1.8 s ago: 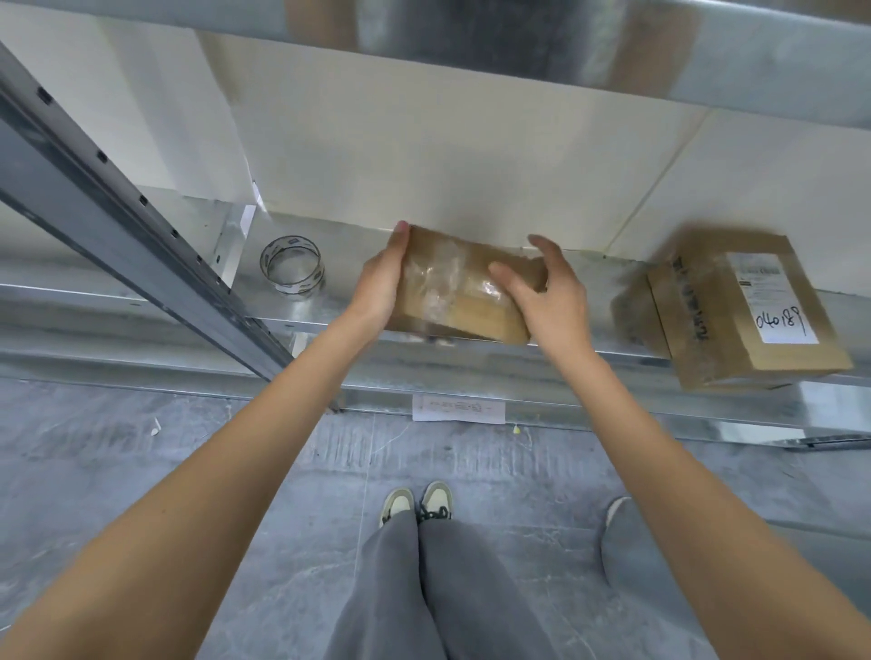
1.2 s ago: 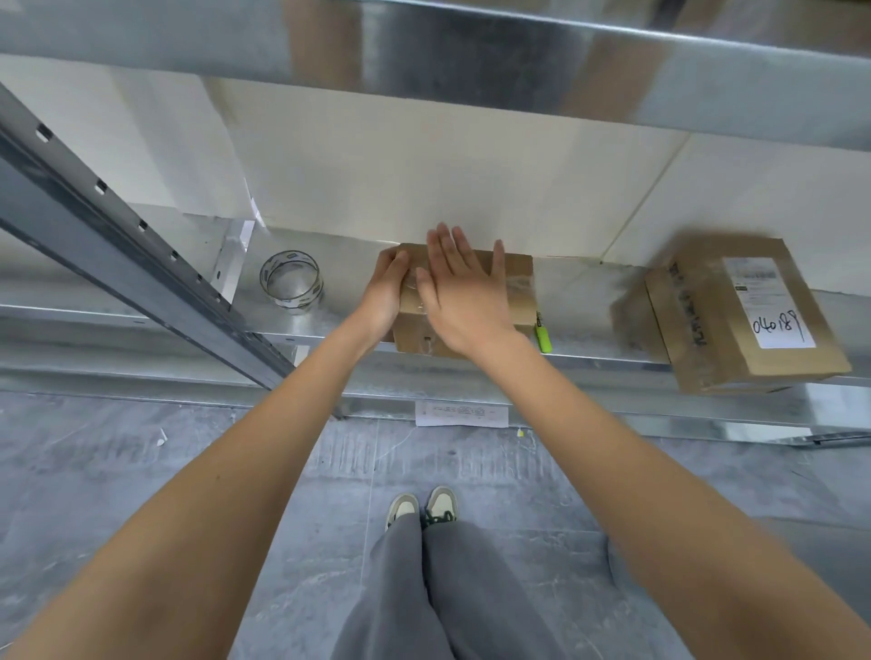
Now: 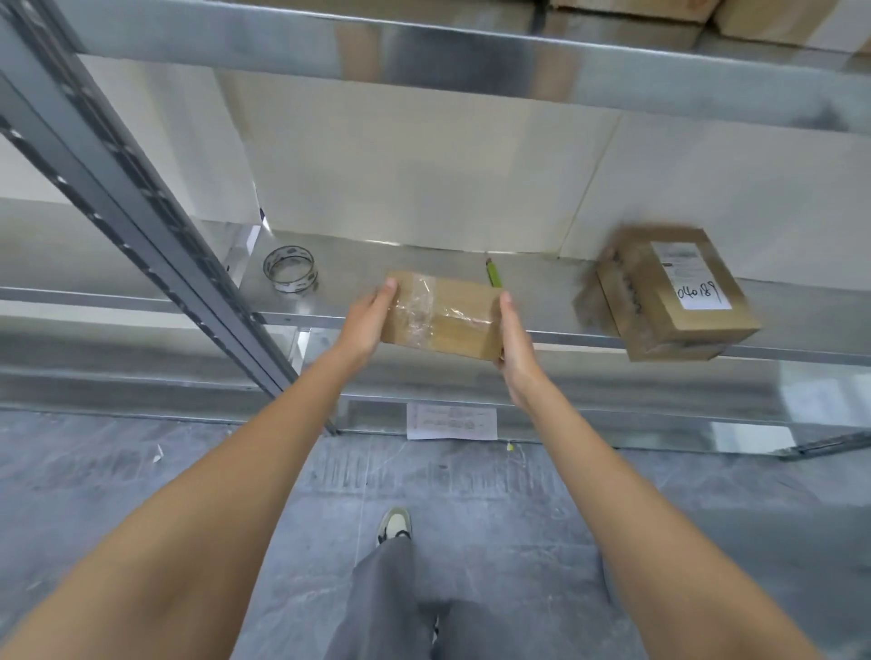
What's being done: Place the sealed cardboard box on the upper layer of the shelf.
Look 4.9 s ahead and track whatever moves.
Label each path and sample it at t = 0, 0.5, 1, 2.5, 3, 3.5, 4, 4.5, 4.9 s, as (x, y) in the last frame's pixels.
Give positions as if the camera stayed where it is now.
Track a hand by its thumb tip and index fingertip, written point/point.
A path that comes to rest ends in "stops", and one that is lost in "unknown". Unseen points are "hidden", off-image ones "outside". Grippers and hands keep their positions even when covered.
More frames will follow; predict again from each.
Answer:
small taped cardboard box: (444, 316) (520, 298) (684, 84) outside outside outside outside hidden hidden
left hand: (394, 278)/(401, 292) (468, 249)/(467, 266) outside unknown
right hand: (502, 285)/(487, 301) (653, 286)/(605, 282) outside unknown

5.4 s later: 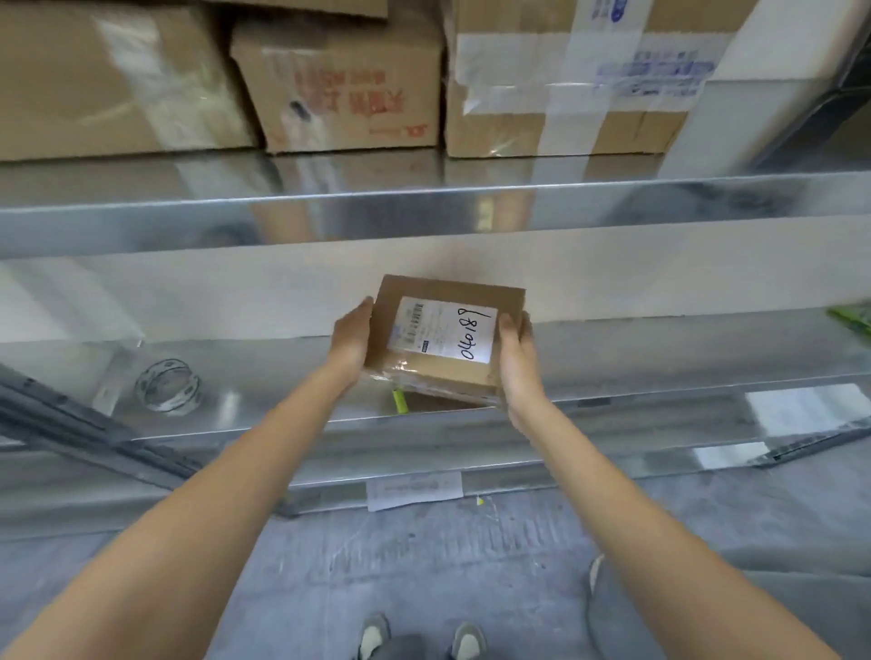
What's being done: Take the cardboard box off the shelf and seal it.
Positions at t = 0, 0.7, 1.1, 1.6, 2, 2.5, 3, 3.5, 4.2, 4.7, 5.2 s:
cardboard box labeled 040189: (446, 337) (238, 359) (216, 346) (216, 373) (200, 345) (235, 374) (229, 371) (219, 378) stops
nearly empty tape roll: (167, 386) (167, 386) (167, 386) (167, 386) (167, 386) (167, 386) (165, 388) (173, 419) (141, 405) (181, 417) (193, 434)
left hand: (368, 301)/(389, 318) (204, 350)/(223, 345) (183, 348)/(196, 329) (180, 366)/(193, 391) (157, 369)/(172, 346) (204, 378)/(215, 364) (158, 420)/(164, 406) (185, 428)/(158, 422) (126, 411)/(134, 420) (156, 420)/(174, 430) (174, 427)/(181, 445)
right hand: (499, 310)/(505, 305) (315, 328)/(321, 332) (306, 327)/(329, 304) (312, 369)/(337, 355) (326, 327)/(336, 337) (331, 372)/(341, 372) (309, 375)/(347, 357) (239, 404)/(273, 356) (145, 393)/(166, 365) (194, 391)/(186, 394) (217, 390)/(215, 399)

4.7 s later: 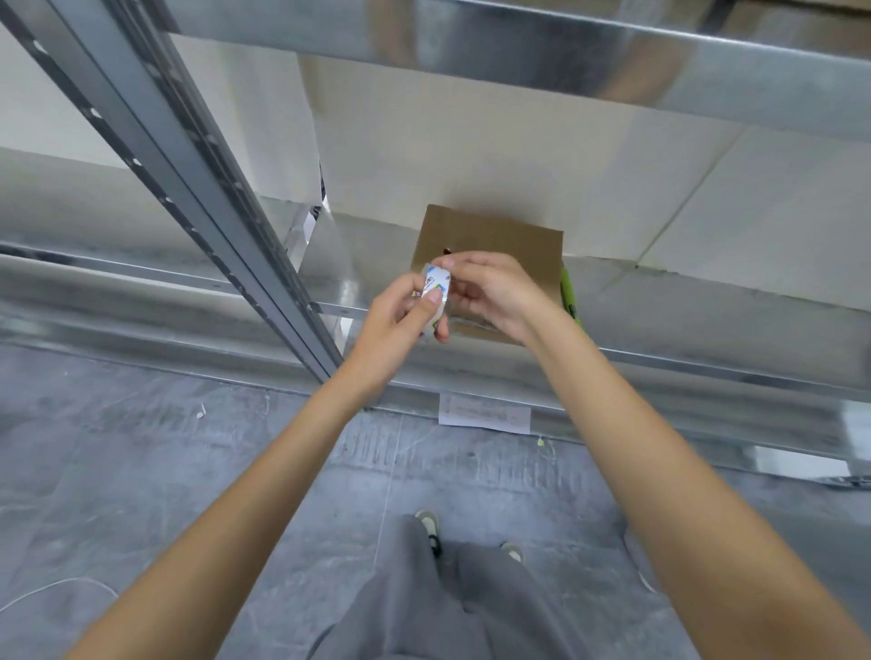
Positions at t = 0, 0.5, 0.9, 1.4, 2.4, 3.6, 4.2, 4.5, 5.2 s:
nearly empty tape roll: (434, 293) (441, 311) (447, 322) (442, 292) (433, 320) (420, 322) (429, 306) (436, 287) (340, 237)
left hand: (439, 289)/(439, 303) (444, 301)/(448, 319) (457, 318)/(457, 334) (454, 303)/(455, 332) (437, 285)/(454, 338) (432, 313)/(423, 349) (437, 297)/(425, 336) (443, 279)/(427, 319) (369, 247)/(358, 262)
right hand: (442, 271)/(433, 271) (463, 275)/(465, 283) (479, 264)/(482, 266) (459, 218)/(465, 224) (458, 266)/(464, 252) (452, 279)/(458, 281) (453, 285)/(458, 288) (448, 284)/(436, 285) (514, 297)/(496, 299)

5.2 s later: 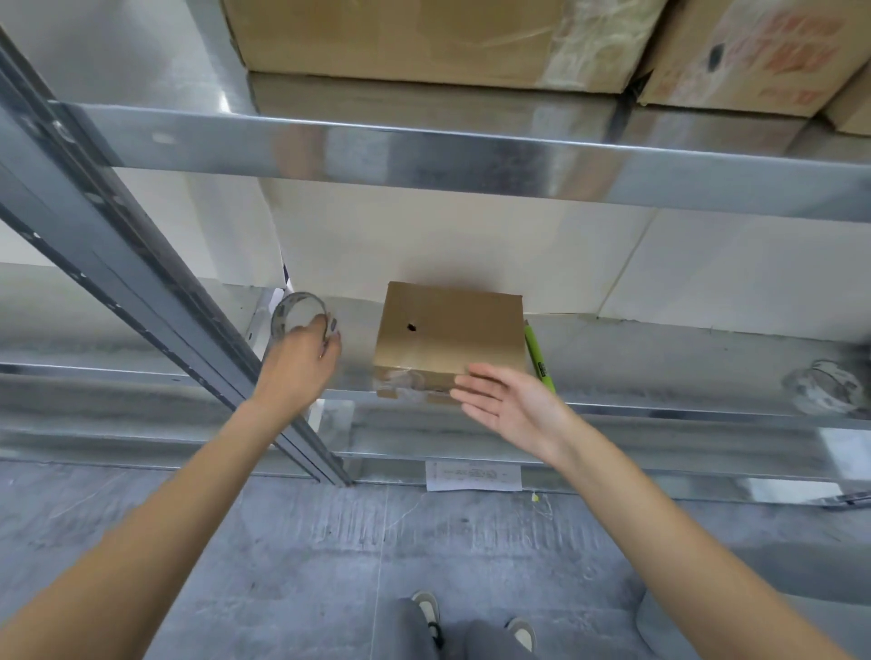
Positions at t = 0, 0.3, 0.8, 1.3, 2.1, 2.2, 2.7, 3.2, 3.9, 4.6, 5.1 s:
nearly empty tape roll: (302, 323) (306, 338) stops
clear tape roll with printed core: (826, 388) (826, 388) (826, 388) (826, 388) (826, 388) outside outside outside (444, 497) (415, 460) (461, 448)
left hand: (332, 330)/(322, 345) (323, 348)/(319, 358) (349, 320)/(355, 313) (373, 317)/(380, 312) (629, 422)/(635, 388) (633, 407)/(637, 387) (655, 413)/(639, 425) (537, 436)/(539, 415) (483, 421)/(466, 441) (426, 362)/(443, 364) (469, 368)/(482, 402)
right hand: (481, 367)/(464, 369) (572, 394)/(556, 390) (569, 390)/(551, 391) (533, 325)/(526, 323) (660, 428)/(660, 389) (647, 426)/(653, 392) (673, 337)/(639, 354) (552, 349)/(535, 358) (469, 346)/(470, 350) (461, 366)/(459, 374) (486, 351)/(501, 354)

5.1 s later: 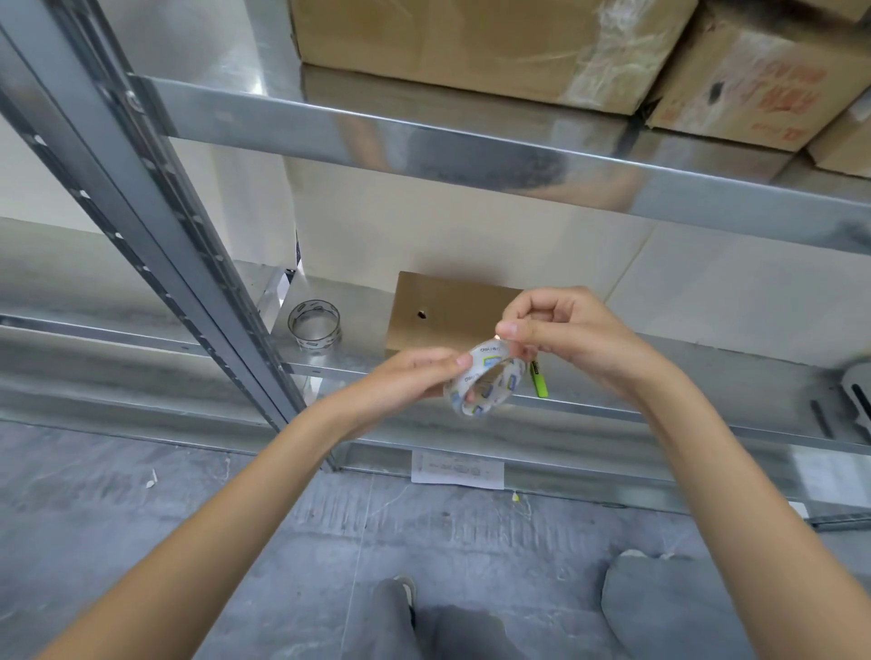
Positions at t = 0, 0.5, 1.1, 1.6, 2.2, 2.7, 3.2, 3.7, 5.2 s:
cardboard box labeled 040189: (455, 324) (455, 324) (455, 324) (455, 324) (455, 324) (455, 324) (456, 325) (449, 346) (453, 355)
clear tape roll with printed core: (485, 378) (454, 362) (449, 366) (416, 385) (411, 372) (411, 366) (405, 374) (374, 387) (377, 396)
left hand: (473, 352)/(481, 385) (459, 368)/(460, 383) (462, 376)/(462, 394) (434, 393)/(426, 443) (417, 370)/(421, 410) (417, 359)/(421, 389) (418, 356)/(392, 330) (395, 372)/(390, 316) (420, 414)/(354, 368)
right hand: (491, 335)/(504, 339) (484, 324)/(466, 316) (461, 336)/(459, 333) (456, 279)/(456, 272) (437, 248)/(439, 241) (434, 250)/(432, 248) (432, 268)/(437, 265) (443, 297)/(436, 297) (407, 375)/(421, 307)

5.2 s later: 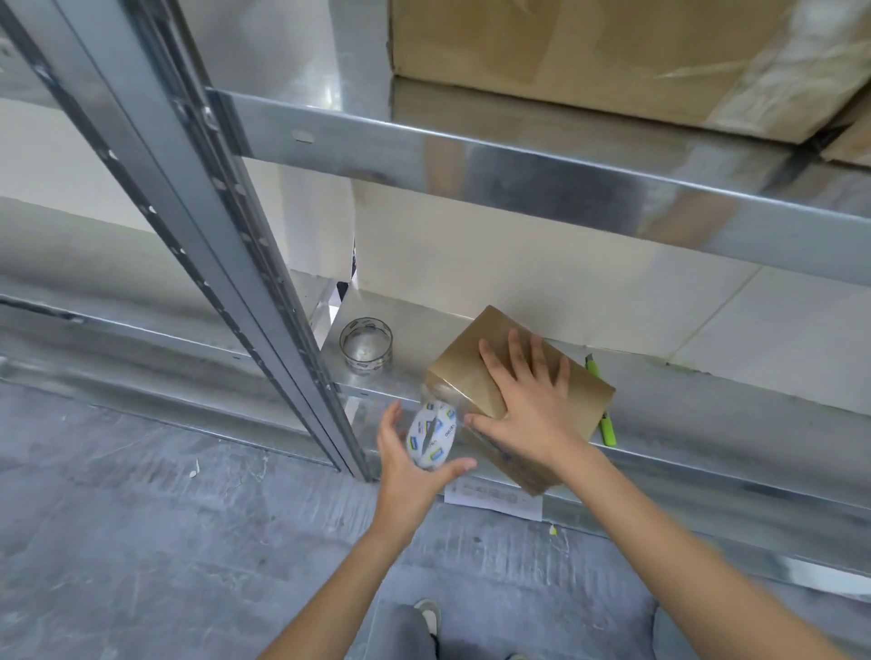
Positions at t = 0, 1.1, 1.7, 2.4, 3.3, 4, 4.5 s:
cardboard box labeled 040189: (517, 395) (529, 376) (529, 377) (534, 381) (506, 389) (508, 396) (502, 392)
clear tape roll with printed core: (431, 434) (439, 372) (453, 366) (445, 371) (503, 302) (500, 324) (428, 327)
left hand: (479, 460)/(408, 398) (422, 386)/(400, 412) (445, 371)/(416, 390) (437, 375)/(410, 392) (487, 307)/(447, 294) (465, 324)/(469, 318) (385, 348)/(411, 310)
right hand: (465, 412)/(484, 337) (517, 331)/(497, 290) (531, 325)/(513, 292) (484, 386)/(479, 319) (511, 348)/(529, 296) (521, 363)/(560, 327) (521, 361)/(557, 324)

